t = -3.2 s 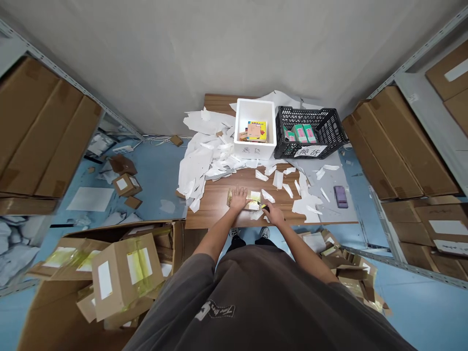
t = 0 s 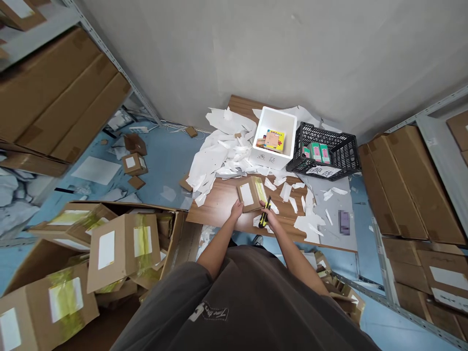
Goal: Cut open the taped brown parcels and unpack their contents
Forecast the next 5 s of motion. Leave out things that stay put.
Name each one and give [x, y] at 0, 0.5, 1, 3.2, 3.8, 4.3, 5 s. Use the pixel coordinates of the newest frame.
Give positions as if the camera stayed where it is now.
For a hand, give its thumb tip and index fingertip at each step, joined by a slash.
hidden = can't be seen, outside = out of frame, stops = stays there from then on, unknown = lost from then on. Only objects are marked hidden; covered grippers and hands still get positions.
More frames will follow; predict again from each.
yellow and black utility knife: [265, 213] [256, 219] [263, 214] [270, 202] [272, 213] [269, 214] [268, 217]
left hand: [246, 201]/[244, 199] [245, 200]/[244, 197] [246, 209]/[252, 185] [256, 215]/[258, 202] [250, 215]/[256, 200] stops
right hand: [261, 210]/[257, 202] [252, 216]/[249, 208] [261, 207]/[258, 208] [262, 206]/[266, 202] [266, 208]/[266, 211] [264, 211]/[263, 215] [262, 215]/[264, 220]

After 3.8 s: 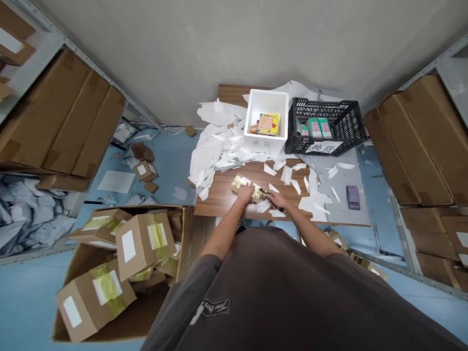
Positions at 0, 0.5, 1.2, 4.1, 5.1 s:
yellow and black utility knife: [272, 199] [270, 200] [268, 203] [262, 189] hidden
right hand: [265, 194]/[266, 197] [265, 198]/[265, 201] [263, 202]/[266, 206] [254, 190]/[257, 188] unknown

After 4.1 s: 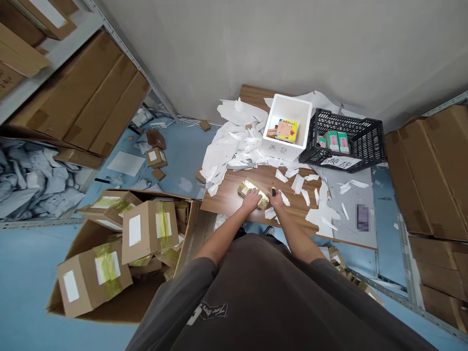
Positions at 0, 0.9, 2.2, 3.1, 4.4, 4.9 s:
small taped brown parcel: [253, 194] [253, 193] [253, 193] [253, 189] [242, 188] [251, 190]
yellow and black utility knife: [274, 193] hidden [276, 201] hidden [302, 215] [302, 215]
left hand: [259, 204]/[262, 198] [257, 206]/[259, 192] [258, 196]/[257, 183] [257, 189]/[253, 180] [234, 186]/[230, 180] [244, 193]/[246, 191]

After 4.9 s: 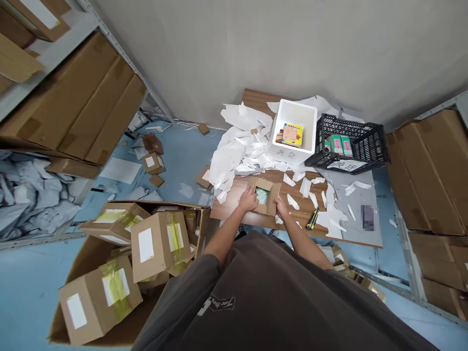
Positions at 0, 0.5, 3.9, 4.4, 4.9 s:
small taped brown parcel: [263, 196] [257, 197] hidden [242, 195] [241, 194]
green product box: [261, 196] [261, 196] hidden [285, 201] [291, 203]

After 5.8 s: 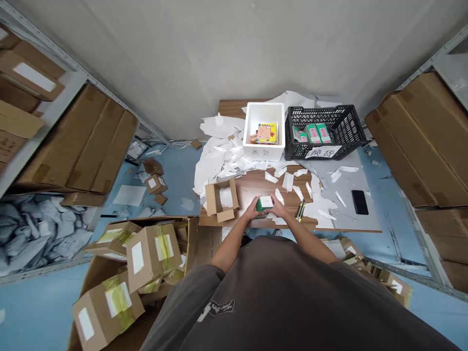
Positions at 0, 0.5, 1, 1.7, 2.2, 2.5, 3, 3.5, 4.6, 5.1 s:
green product box: [265, 204] [269, 201] [269, 201] [264, 201] [266, 202] [267, 201] [267, 199] [270, 212] stops
pale green bottle: hidden hidden hidden [264, 200] [266, 202] [267, 199] [272, 185] [272, 185] [273, 180] [275, 180]
left hand: [265, 214]/[261, 197] [265, 202]/[267, 196] unknown
right hand: [264, 211]/[265, 196] [267, 208]/[270, 194] [268, 204]/[273, 193] [270, 204]/[269, 197] [271, 207]/[264, 195] [270, 205]/[266, 195] [278, 180]/[284, 171] [274, 187]/[275, 162] [272, 192]/[282, 165] [272, 193]/[281, 167]

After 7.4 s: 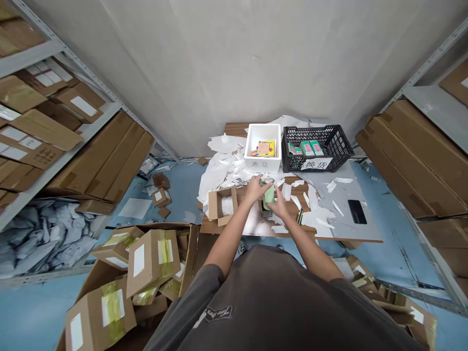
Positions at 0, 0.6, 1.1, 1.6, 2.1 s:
pale green bottle: [268, 193] [268, 199] [266, 207] hidden hidden
left hand: [270, 183]/[263, 174] [269, 197]/[266, 184] [271, 211]/[268, 199] [266, 206]/[265, 201] [264, 213]/[264, 205]
right hand: [266, 202]/[272, 184] [274, 205]/[274, 199] [273, 203]/[275, 208] [273, 204]/[274, 206] [270, 210]/[271, 205]

